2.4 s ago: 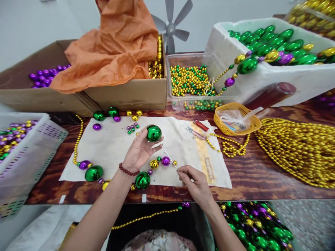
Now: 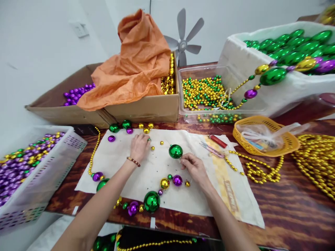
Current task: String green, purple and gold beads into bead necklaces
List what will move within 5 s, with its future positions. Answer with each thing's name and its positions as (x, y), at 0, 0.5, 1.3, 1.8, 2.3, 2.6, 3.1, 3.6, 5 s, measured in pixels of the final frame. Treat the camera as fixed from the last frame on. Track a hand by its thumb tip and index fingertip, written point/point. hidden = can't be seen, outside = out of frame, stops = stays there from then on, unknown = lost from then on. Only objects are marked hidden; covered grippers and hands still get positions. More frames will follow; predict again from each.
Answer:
large green bead: (175, 151) (175, 153) (174, 155) (175, 154) (178, 160) (187, 160) (199, 167) (203, 174) (192, 184)
small purple bead: hidden hidden (155, 135) (168, 146) (178, 156) (192, 156) (204, 159) (206, 167) (187, 174)
beading needle with white thread: (181, 158) (180, 160) (180, 162) (181, 159) (174, 146) (196, 128) hidden hidden (139, 54)
left hand: (150, 142)/(151, 141) (149, 137)/(149, 137) (154, 132)/(157, 132) (166, 140)/(165, 141) (169, 134)/(172, 135) (187, 158)/(187, 142) (208, 167)/(207, 163) (211, 174)/(208, 164) (180, 170)/(179, 166)
right hand: (182, 160)/(182, 162) (180, 160)/(181, 163) (182, 164)/(182, 166) (183, 161)/(182, 163) (179, 150)/(176, 153) (194, 132)/(195, 137) (246, 98)/(248, 103) unknown

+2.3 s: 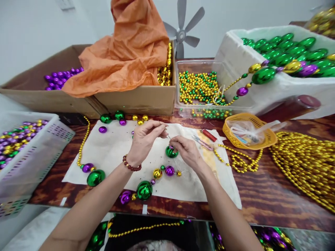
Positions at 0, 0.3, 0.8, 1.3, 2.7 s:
large green bead: (171, 151) (181, 151) (191, 157) (194, 164) (183, 173)
small purple bead: (172, 147) (185, 147) (197, 150) (197, 158) (179, 164)
beading needle with white thread: (169, 137) (192, 119) hidden hidden (138, 26)
left hand: (165, 125)/(167, 126) (180, 149)/(181, 134) (199, 157)/(198, 154) (201, 164)/(198, 155) (172, 161)/(172, 157)
right hand: (173, 142)/(170, 144) (190, 123)/(190, 128) (244, 87)/(244, 94) unknown

